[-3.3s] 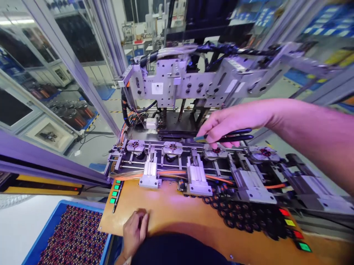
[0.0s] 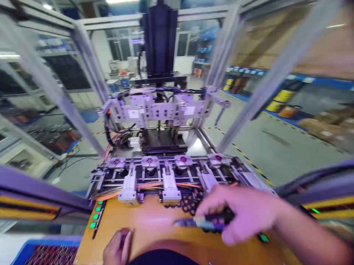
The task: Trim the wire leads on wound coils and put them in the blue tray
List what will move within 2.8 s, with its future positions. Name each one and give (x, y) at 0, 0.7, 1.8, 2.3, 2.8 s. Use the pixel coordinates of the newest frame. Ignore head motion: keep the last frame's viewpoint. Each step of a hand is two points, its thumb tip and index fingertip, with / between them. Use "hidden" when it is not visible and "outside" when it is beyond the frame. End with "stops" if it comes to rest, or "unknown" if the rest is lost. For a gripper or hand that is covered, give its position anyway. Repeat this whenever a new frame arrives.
black-handled wire cutters: (200, 222) (153, 225) stops
copper-wound coil: (116, 161) (116, 161) (117, 165) (117, 167) (86, 227)
left hand: (130, 236)/(130, 236) (143, 246)/(147, 241) unknown
right hand: (219, 239)/(197, 223) (171, 234)/(171, 241) unknown

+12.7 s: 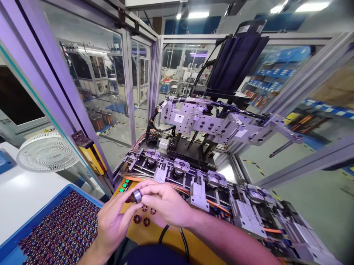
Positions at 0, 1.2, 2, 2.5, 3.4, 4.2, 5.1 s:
bare black stator core: (137, 196) (153, 151) stops
bare black stator core: hidden hidden hidden hidden (199, 239) (189, 180) (183, 160)
left hand: (138, 203)/(136, 191) (145, 217)/(142, 200) (146, 216)/(141, 200) (154, 225)/(148, 198) (192, 246)/(192, 227) (163, 213)/(163, 198) (141, 208)/(136, 198)
right hand: (140, 198)/(134, 201) (150, 154)/(152, 153) (153, 158)/(154, 156) (198, 190)/(187, 179) (202, 247)/(198, 245) (187, 185)/(186, 187) (178, 164)/(180, 162)

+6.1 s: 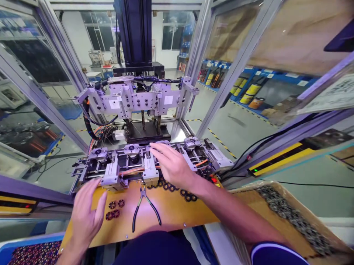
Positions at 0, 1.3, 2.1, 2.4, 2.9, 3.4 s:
bare black stator core: hidden (152, 204) (165, 141) (163, 143) stops
bare black stator core: hidden hidden hidden (151, 192) (150, 196) (146, 207)
left hand: (107, 192)/(103, 178) (155, 211)/(155, 198) (151, 197)/(151, 189) (153, 197)/(153, 195) (151, 200)/(153, 197) (147, 212)/(142, 204)
right hand: (162, 158)/(147, 150) (156, 210)/(153, 209) (162, 142)/(163, 141) (161, 145)/(162, 145) (173, 148)/(162, 147) (149, 211)/(145, 209)

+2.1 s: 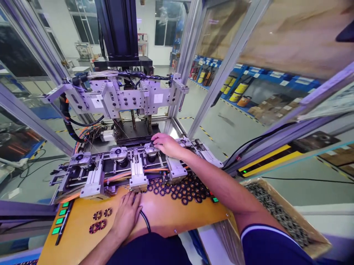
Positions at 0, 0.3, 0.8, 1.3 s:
bare black stator core: hidden (140, 198) (137, 205) (128, 226)
left hand: (140, 203)/(141, 195) (142, 203)/(143, 200) (138, 210)/(141, 207) (129, 231)/(124, 221)
right hand: (151, 145)/(151, 144) (150, 148)/(151, 148) (162, 150)/(151, 149) (129, 234)/(124, 230)

